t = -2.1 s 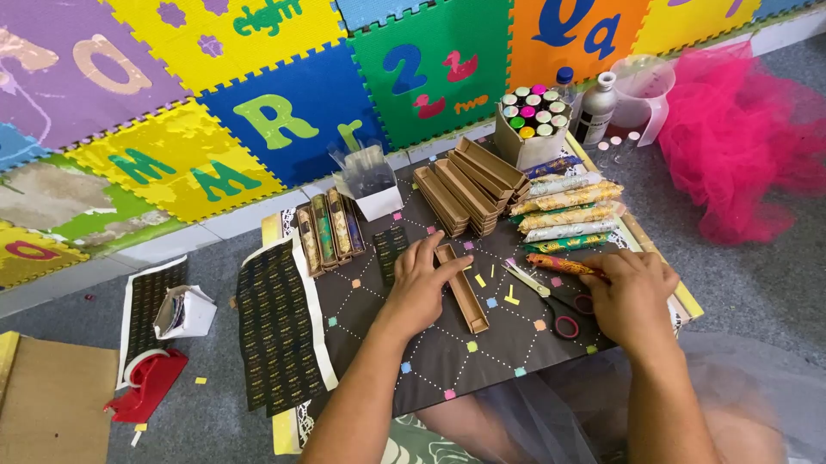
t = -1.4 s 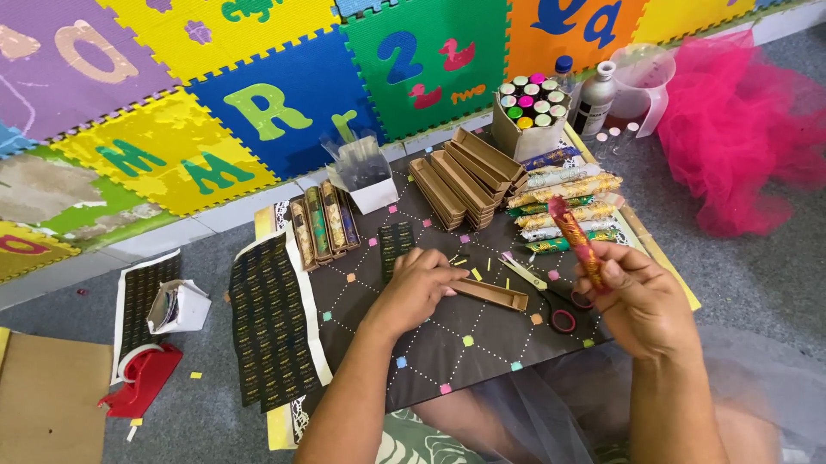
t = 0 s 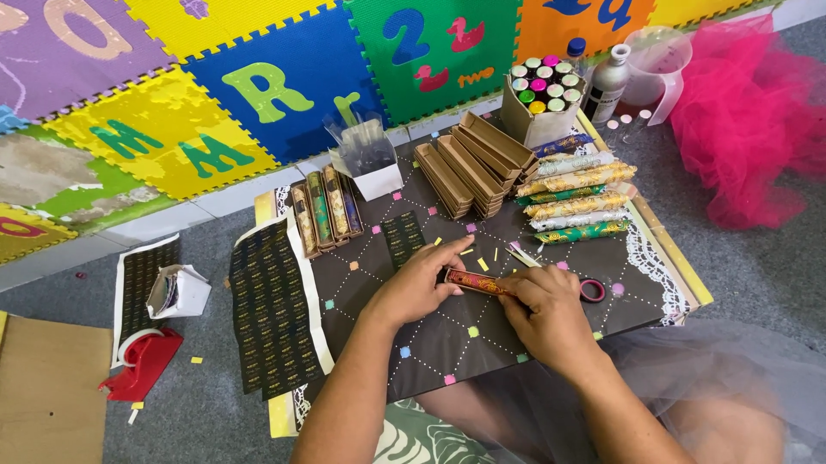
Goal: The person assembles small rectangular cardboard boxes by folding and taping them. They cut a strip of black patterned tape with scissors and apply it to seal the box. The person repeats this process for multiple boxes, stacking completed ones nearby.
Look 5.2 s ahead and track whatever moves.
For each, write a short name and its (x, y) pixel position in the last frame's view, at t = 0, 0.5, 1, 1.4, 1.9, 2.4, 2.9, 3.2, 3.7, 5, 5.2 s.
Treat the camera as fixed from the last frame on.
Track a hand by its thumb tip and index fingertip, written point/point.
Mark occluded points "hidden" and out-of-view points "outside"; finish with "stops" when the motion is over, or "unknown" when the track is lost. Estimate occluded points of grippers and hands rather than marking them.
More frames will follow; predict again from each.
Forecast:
left hand: (462, 295)/(472, 237) (462, 295)/(471, 238) (461, 294)/(472, 239) (459, 292)/(472, 253) (461, 291)/(469, 272) (461, 291)/(468, 273) (461, 291)/(469, 272) (463, 291)/(468, 272) (461, 291)/(468, 273) (451, 281)/(462, 272) (453, 282)/(464, 274)
right hand: (502, 296)/(501, 289) (502, 295)/(502, 291) (519, 309)/(517, 286) (538, 310)/(537, 286) (516, 307)/(519, 290) (517, 307)/(521, 292) (517, 305)/(519, 286) (514, 295)/(512, 287) (530, 315)/(527, 271) (519, 327)/(525, 319) (519, 332)/(525, 325)

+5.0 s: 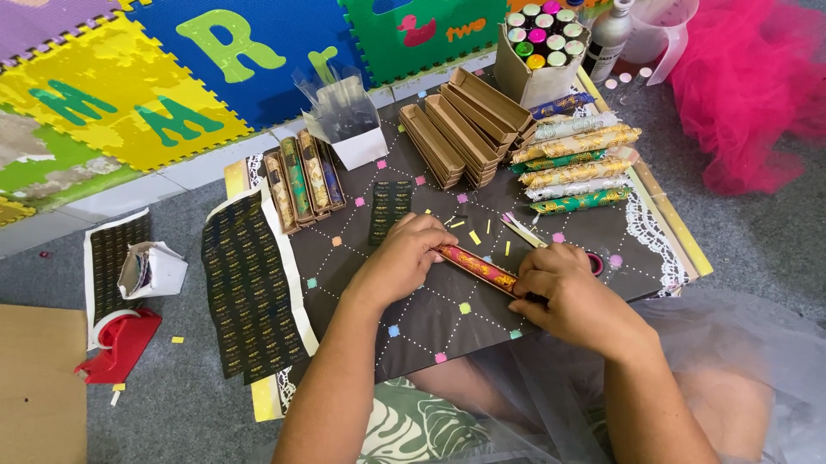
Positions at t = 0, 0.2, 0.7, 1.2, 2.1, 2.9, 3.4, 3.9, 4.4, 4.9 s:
narrow brown cardboard tray: (481, 273) (483, 275) (483, 275) (486, 271) (487, 254) (483, 257) stops
red and gold wrapped tube: (481, 268) (483, 270) (483, 269) (486, 265) (487, 249) (483, 254) stops
right hand: (514, 305)/(521, 297) (514, 310)/(520, 302) (520, 302)/(525, 289) (515, 299)/(519, 282) (518, 263)/(520, 259) (523, 270)/(525, 264) (524, 269)/(523, 263) (523, 269)/(525, 259) (523, 268)/(524, 262) (527, 273)/(530, 266)

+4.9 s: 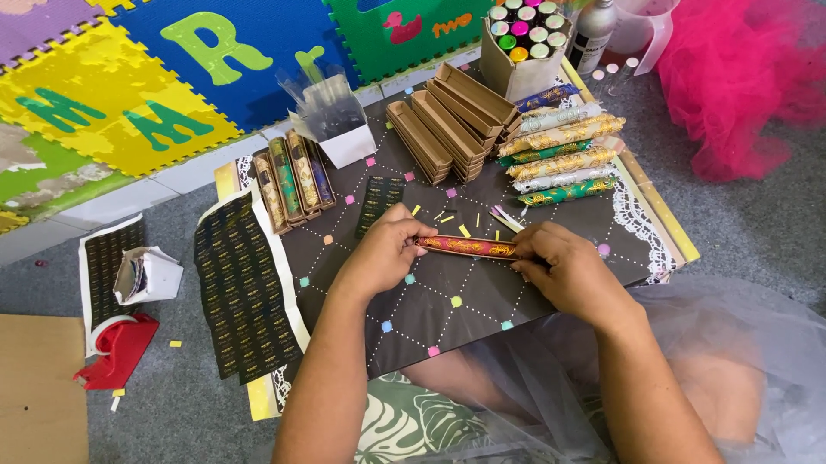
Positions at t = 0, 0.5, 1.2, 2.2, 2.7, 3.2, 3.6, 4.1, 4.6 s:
narrow brown cardboard tray: (467, 251) (468, 252) (466, 257) (462, 259) (464, 257) (462, 264) (455, 269) stops
red and gold wrapped tube: (467, 246) (468, 247) (466, 254) (462, 257) (464, 254) (462, 262) (455, 269) stops
scissors with black and pink handles: (516, 226) (516, 226) (516, 226) (516, 226) (516, 226) (516, 226) (516, 226) (536, 271) (541, 291)
left hand: (422, 250)/(431, 237) (423, 250)/(433, 238) (423, 250)/(435, 242) (424, 254)/(435, 246) (419, 247)/(436, 221) (421, 245)/(440, 216) (416, 235)/(435, 203) (391, 209)/(373, 190) (397, 226)/(361, 191)
right hand: (516, 264)/(519, 257) (514, 267)/(516, 262) (504, 278)/(511, 278) (507, 280)/(514, 282) (501, 289)/(501, 266) (487, 305)/(489, 275) (481, 313)/(485, 277) (551, 272)/(554, 247) (559, 291)/(565, 268)

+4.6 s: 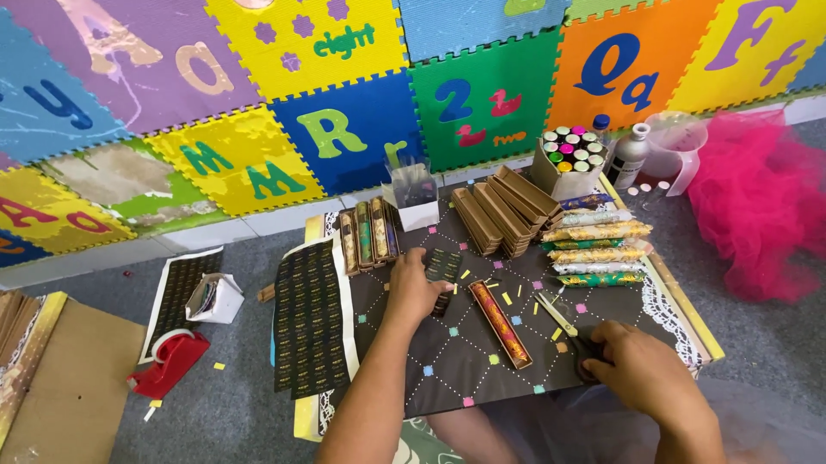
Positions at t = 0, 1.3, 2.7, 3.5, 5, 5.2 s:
short strip of black and gold labels: (441, 277) (505, 335) (531, 254) (537, 275) (544, 280) (544, 279)
scissors with black and pink handles: (576, 335) (566, 330) (573, 331) (519, 343) stops
left hand: (448, 285)/(423, 251) (496, 344)/(500, 324) (485, 289)/(485, 292) (488, 300)/(481, 303) (494, 304)/(487, 307) (494, 305)/(487, 308)
right hand: (590, 367)/(597, 347) (551, 363)/(567, 310) (555, 342)/(595, 326) (515, 376)/(521, 354) (512, 371)/(516, 350) (511, 370)/(516, 352)

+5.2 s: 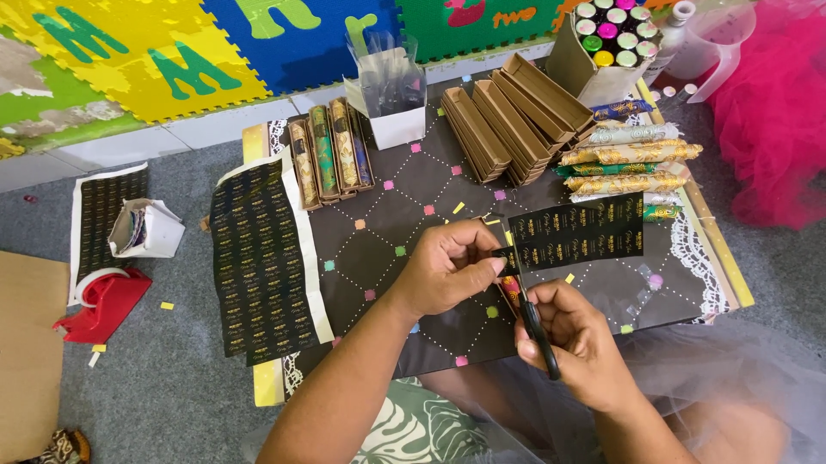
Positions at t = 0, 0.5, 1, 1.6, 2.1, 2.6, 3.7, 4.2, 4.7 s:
short strip of black and gold labels: (574, 232) (574, 233) (570, 229) (569, 227) (565, 225) (551, 221) (460, 210) stops
scissors with black and pink handles: (527, 305) (526, 305) (524, 305) (523, 302) (522, 300) (523, 299) (544, 297) (533, 305) (530, 310)
small black label piece: hidden hidden hidden hidden hidden hidden (488, 237) (499, 247) (505, 266)
left hand: (502, 264)/(492, 267) (502, 264)/(490, 267) (499, 263)/(489, 266) (497, 261)/(488, 264) (497, 259)/(487, 264) (496, 259)/(486, 266) (489, 244)/(472, 244) (500, 256)/(497, 256) (507, 278)/(500, 278)
right hand: (518, 342)/(522, 316) (519, 342)/(521, 312) (517, 343)/(520, 313) (515, 346)/(521, 314) (515, 344)/(523, 315) (515, 343)/(523, 316) (528, 338)/(536, 306) (518, 343)/(526, 306) (522, 350)/(522, 315)

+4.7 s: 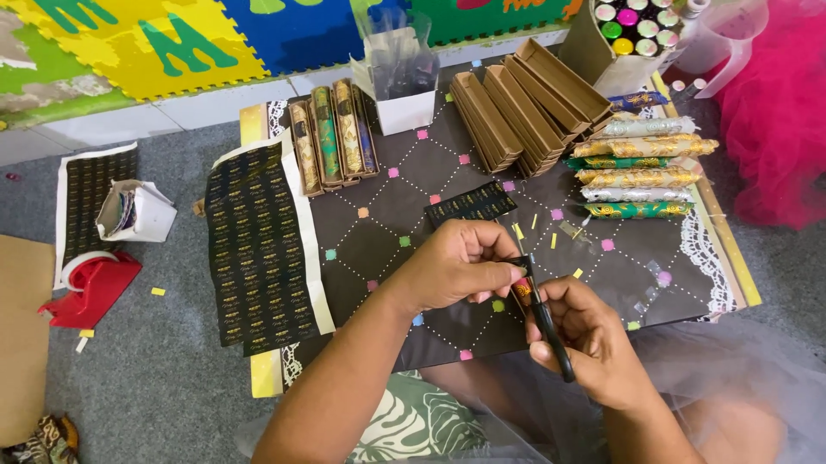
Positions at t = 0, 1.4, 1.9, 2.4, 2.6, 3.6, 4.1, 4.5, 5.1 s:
scissors with black and pink handles: (541, 307) (535, 300) (533, 294) (549, 289) (549, 288) (538, 290) (529, 295) (529, 297) (534, 292)
small black label piece: (519, 262) (515, 256) (514, 257) (518, 254) (516, 241) (492, 213) (507, 223) (515, 238) (523, 248)
left hand: (521, 274)/(513, 274) (519, 267)/(510, 270) (519, 266)/(506, 270) (520, 263)/(509, 266) (519, 251)/(515, 241) (492, 215)/(491, 204) (503, 225)/(490, 219) (511, 237)/(500, 230) (519, 246)/(506, 239)
right hand: (532, 347)/(532, 311) (527, 340)/(531, 312) (526, 339)/(533, 310) (536, 331)/(545, 304) (538, 331)/(546, 303) (526, 333)/(534, 302) (517, 338)/(525, 309) (517, 336)/(523, 310) (521, 331)/(525, 301)

